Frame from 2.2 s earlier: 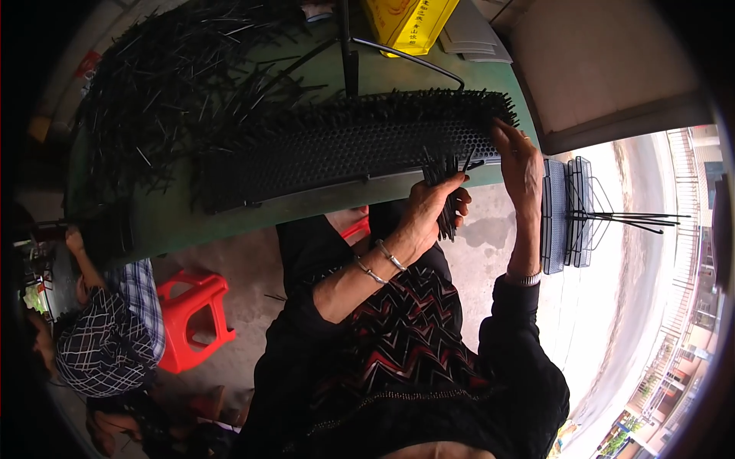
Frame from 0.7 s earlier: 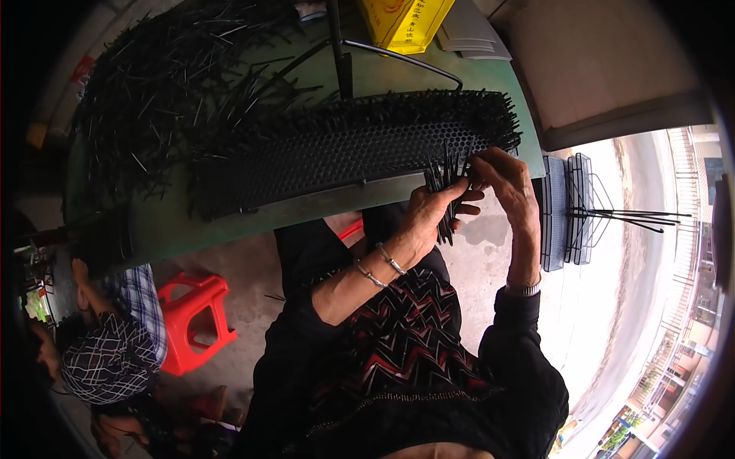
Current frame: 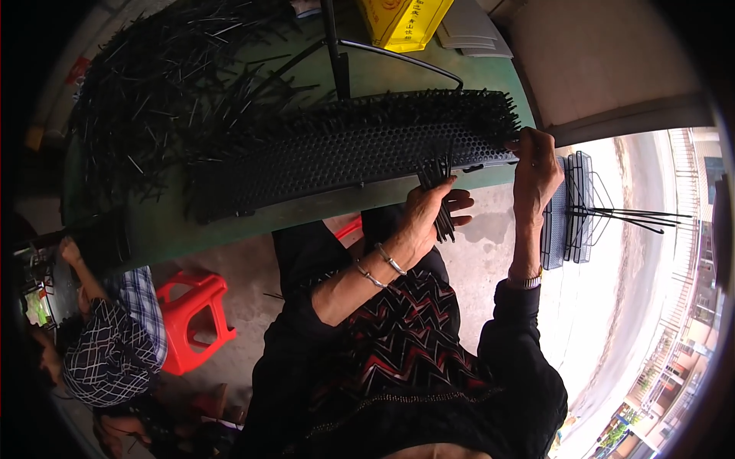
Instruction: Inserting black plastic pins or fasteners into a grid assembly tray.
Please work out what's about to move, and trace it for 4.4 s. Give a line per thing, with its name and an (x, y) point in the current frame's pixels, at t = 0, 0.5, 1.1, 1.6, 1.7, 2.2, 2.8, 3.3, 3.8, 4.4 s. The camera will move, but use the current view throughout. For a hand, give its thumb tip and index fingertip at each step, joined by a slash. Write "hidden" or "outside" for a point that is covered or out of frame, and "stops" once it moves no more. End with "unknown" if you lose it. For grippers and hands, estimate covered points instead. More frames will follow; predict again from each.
bundle of black plastic pins: (438, 186) (438, 185) (441, 189) (441, 188) (443, 189) (444, 215) (448, 200) (442, 200) (426, 183) (442, 193)
left hand: (453, 177)/(461, 179) (448, 179)/(456, 184) (459, 185)/(467, 192) (458, 180)/(467, 186) (459, 182)/(469, 190) (466, 213)/(458, 223) (461, 206)/(482, 215) (458, 203)/(475, 215) (438, 164)/(451, 168) (461, 189)/(470, 195)
right hand: (527, 135)/(525, 131) (517, 136)/(517, 135) (494, 147)/(496, 134) (533, 144)/(531, 139) (525, 143)/(524, 138) (431, 141)/(427, 114) (301, 215)/(299, 206) (294, 223)/(295, 213) (524, 155)/(501, 121) (486, 173)/(472, 162)

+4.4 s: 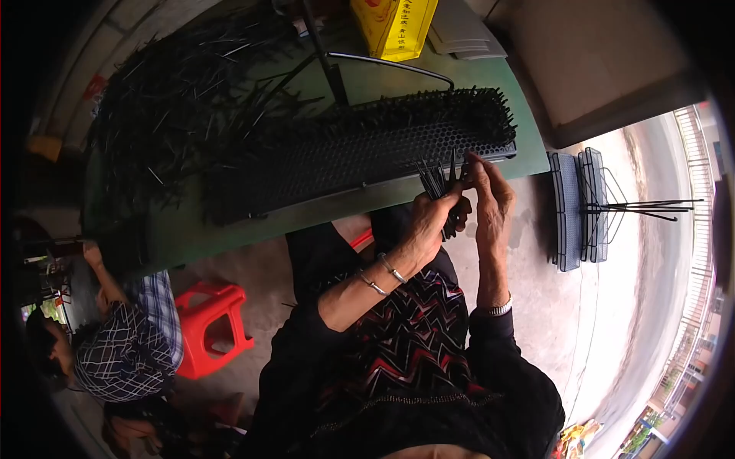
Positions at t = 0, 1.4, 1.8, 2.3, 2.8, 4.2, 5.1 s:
bundle of black plastic pins: (442, 190) (426, 191) (432, 201) (437, 200) (423, 194) (421, 188) (426, 194)
left hand: (461, 184)/(470, 191) (443, 186)/(450, 194) (449, 201)/(455, 211) (455, 200)/(465, 214) (444, 198)/(457, 210) (444, 184)/(455, 197) (448, 194)/(457, 197)
right hand: (482, 167)/(470, 159) (522, 143)/(522, 141) (493, 141)/(506, 135) (298, 241)/(300, 230) (288, 249)/(288, 240) (462, 159)/(459, 167) (475, 162)/(471, 165)

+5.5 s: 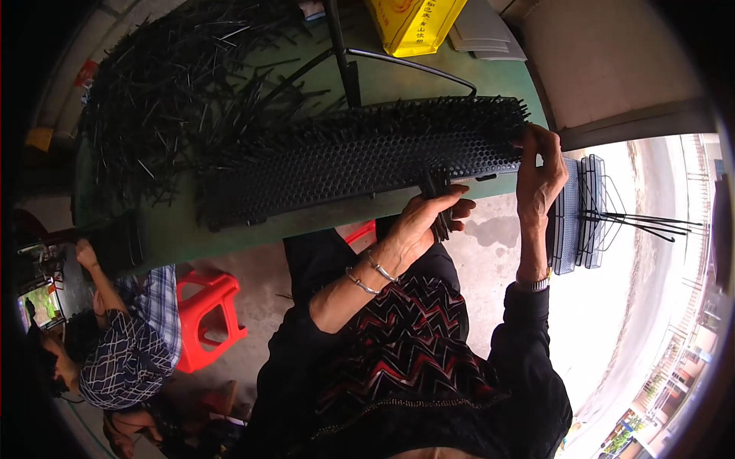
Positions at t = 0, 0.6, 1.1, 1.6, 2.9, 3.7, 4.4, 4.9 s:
left hand: (456, 190)/(465, 190) (451, 187)/(463, 188) (451, 188)/(461, 191) (448, 187)/(457, 195) (473, 206)/(478, 211) (452, 193)/(460, 197) (445, 185)/(453, 194) (460, 197)/(468, 203)
right hand: (529, 133)/(529, 128) (525, 133)/(525, 128) (517, 125)/(515, 120) (505, 130)/(508, 118) (484, 188)/(479, 183) (515, 144)/(515, 135) (546, 165)/(545, 156) (534, 159)/(535, 151)

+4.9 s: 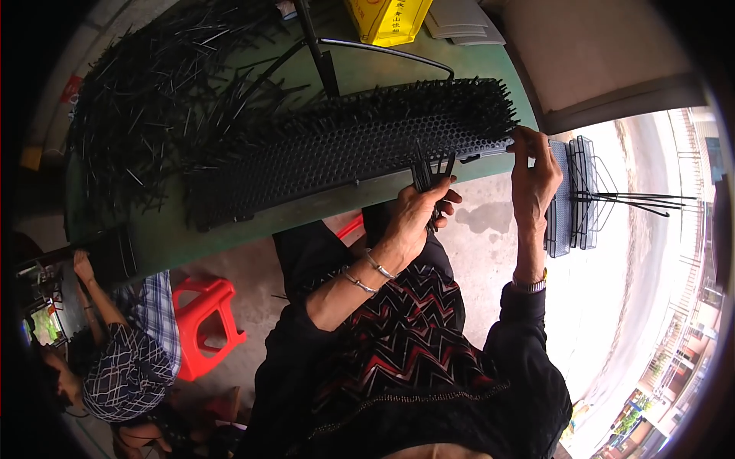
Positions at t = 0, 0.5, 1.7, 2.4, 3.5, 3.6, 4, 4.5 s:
left hand: (446, 179)/(455, 185) (451, 184)/(460, 189) (448, 172)/(456, 172) (436, 170)/(448, 174) (442, 172)/(454, 182) (446, 174)/(457, 184) (445, 174)/(458, 181) (456, 187)/(466, 195)
right hand: (518, 136)/(519, 129) (511, 138)/(513, 128) (530, 144)/(530, 136) (499, 111)/(500, 105) (482, 117)/(481, 101) (479, 115)/(478, 99) (476, 128)/(478, 113) (466, 160)/(463, 164)

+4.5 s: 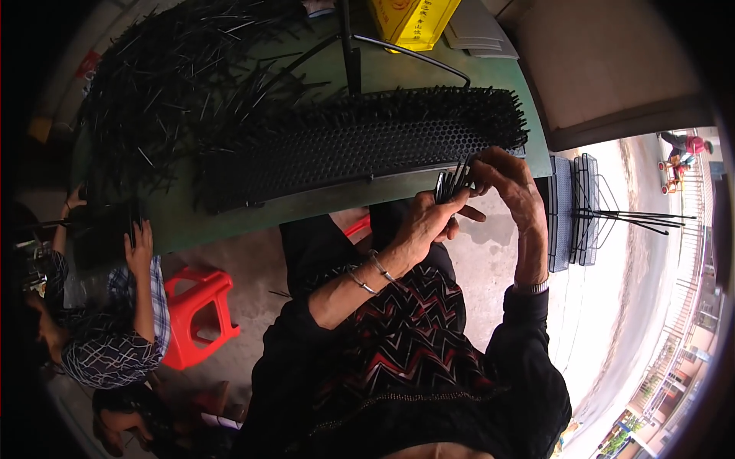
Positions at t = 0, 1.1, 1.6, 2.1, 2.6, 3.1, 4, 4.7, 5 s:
bundle of black plastic pins: (448, 189) (437, 178) (442, 183) (444, 191) (433, 182) (432, 187) (439, 190) (452, 198) (441, 185)
left hand: (467, 189)/(475, 199) (451, 174)/(457, 182) (458, 178)/(464, 188) (468, 192)/(473, 194) (449, 172)/(459, 182) (448, 180)/(459, 188) (455, 185)/(467, 196) (476, 195)/(479, 215) (459, 175)/(471, 190)
right hand: (478, 165)/(474, 169) (499, 122)/(500, 117) (483, 149)/(486, 131) (479, 163)/(472, 167) (534, 144)/(529, 135) (531, 141)/(530, 131) (501, 137)/(499, 123) (485, 178)/(479, 178) (536, 163)/(534, 154)

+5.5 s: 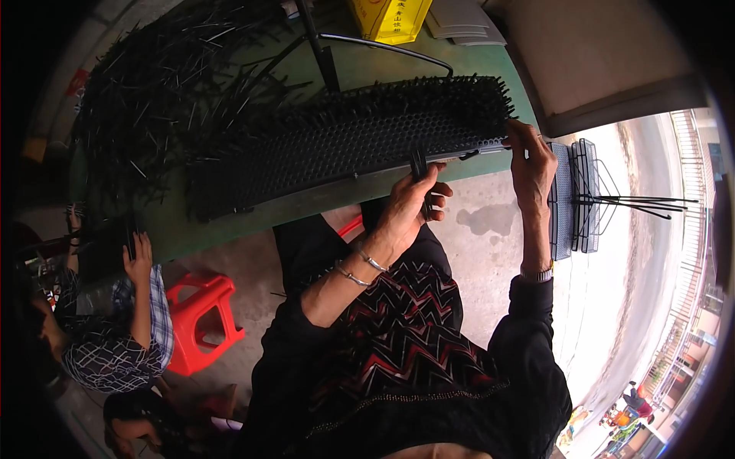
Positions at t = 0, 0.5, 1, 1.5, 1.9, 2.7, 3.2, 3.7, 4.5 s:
left hand: (437, 169)/(444, 175) (437, 168)/(449, 178) (446, 176)/(459, 183) (433, 162)/(450, 174) (425, 166)/(441, 174) (433, 167)/(446, 170) (430, 167)/(441, 175) (436, 170)/(450, 170) (425, 157)/(441, 174)
right hand: (512, 133)/(511, 120) (508, 134)/(503, 120) (466, 154)/(460, 148) (491, 138)/(489, 138) (494, 108)/(496, 103) (478, 104)/(477, 98) (474, 100)/(473, 96) (457, 132)/(455, 120) (510, 120)/(510, 112)

